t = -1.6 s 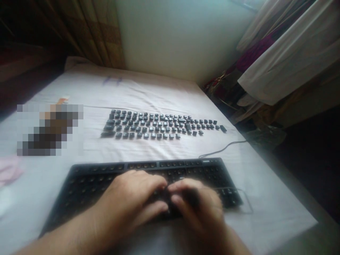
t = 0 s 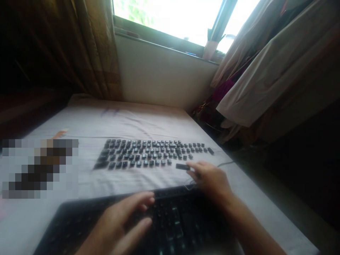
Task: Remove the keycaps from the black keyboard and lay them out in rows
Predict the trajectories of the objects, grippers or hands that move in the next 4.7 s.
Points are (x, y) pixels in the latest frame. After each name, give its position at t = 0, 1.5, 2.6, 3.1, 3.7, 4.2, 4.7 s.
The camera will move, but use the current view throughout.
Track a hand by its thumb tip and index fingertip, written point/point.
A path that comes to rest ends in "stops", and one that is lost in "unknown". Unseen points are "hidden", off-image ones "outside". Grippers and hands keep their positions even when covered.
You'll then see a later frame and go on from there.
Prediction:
wire keycap puller: (192, 183) (189, 181) (200, 174) (188, 170) (222, 173) (210, 184) (208, 198)
left hand: (145, 219)/(152, 195) (147, 222)/(155, 208) (145, 219)/(157, 210) (144, 221)/(157, 211) (143, 222)/(152, 191) outside/(156, 195) outside/(157, 198)
right hand: (192, 171)/(186, 165) (189, 169)/(179, 161) (196, 167)/(187, 160) (187, 168)/(178, 161) (229, 155)/(208, 172) (201, 192)/(200, 191) (201, 211)/(200, 211)

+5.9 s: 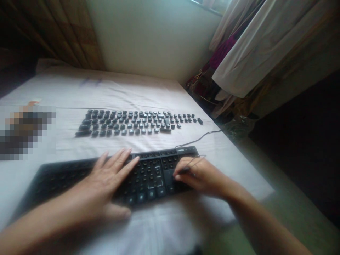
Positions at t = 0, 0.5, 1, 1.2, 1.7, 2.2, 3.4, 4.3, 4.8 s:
wire keycap puller: (185, 170) (186, 169) (184, 170) (188, 170) (193, 168) (196, 158) (165, 168) (181, 144) (181, 145)
small black keycap: (177, 174) (177, 174) (177, 174) (177, 174) (177, 174) (177, 167) (154, 166) (176, 130) (175, 131)
left hand: (123, 206)/(137, 160) (123, 205)/(137, 160) (122, 207)/(137, 160) (122, 207)/(137, 160) (123, 207)/(136, 160) (142, 206)/(150, 164) (154, 170)/(155, 166) (153, 163)/(154, 158) (153, 164)/(153, 160)
right hand: (176, 176)/(174, 179) (177, 173)/(175, 178) (173, 176)/(173, 180) (178, 173)/(176, 178) (184, 170)/(180, 175) (184, 161)/(179, 166) (158, 169)/(155, 165) (178, 133)/(176, 129) (176, 134)/(174, 129)

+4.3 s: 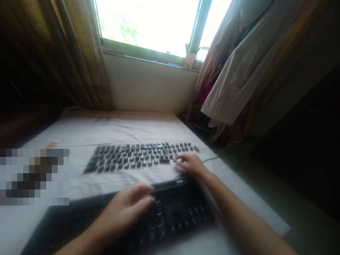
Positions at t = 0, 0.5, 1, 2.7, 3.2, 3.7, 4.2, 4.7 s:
wire keycap puller: (182, 175) (181, 175) (185, 172) (213, 161) (211, 183) (208, 193) (207, 196) (202, 204)
left hand: (154, 197)/(155, 192) (154, 199)/(154, 194) (144, 195)/(149, 192) unknown
right hand: (177, 163)/(175, 159) (176, 164)/(174, 159) (179, 162)/(177, 160) (216, 146)/(208, 159) (202, 180)/(200, 181) (198, 192)/(199, 194) (199, 201)/(197, 201) (193, 210)/(192, 214)

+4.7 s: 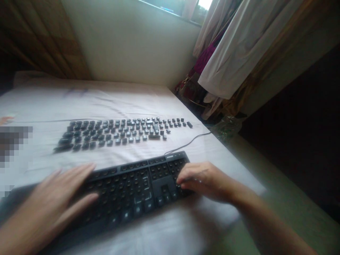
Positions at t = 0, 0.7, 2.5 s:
wire keycap puller: (190, 178) (191, 174) (181, 135)
small black keycap: (178, 182) (178, 182) (171, 137)
right hand: (181, 185)/(179, 188) (184, 178)/(180, 181) (172, 132)/(171, 132)

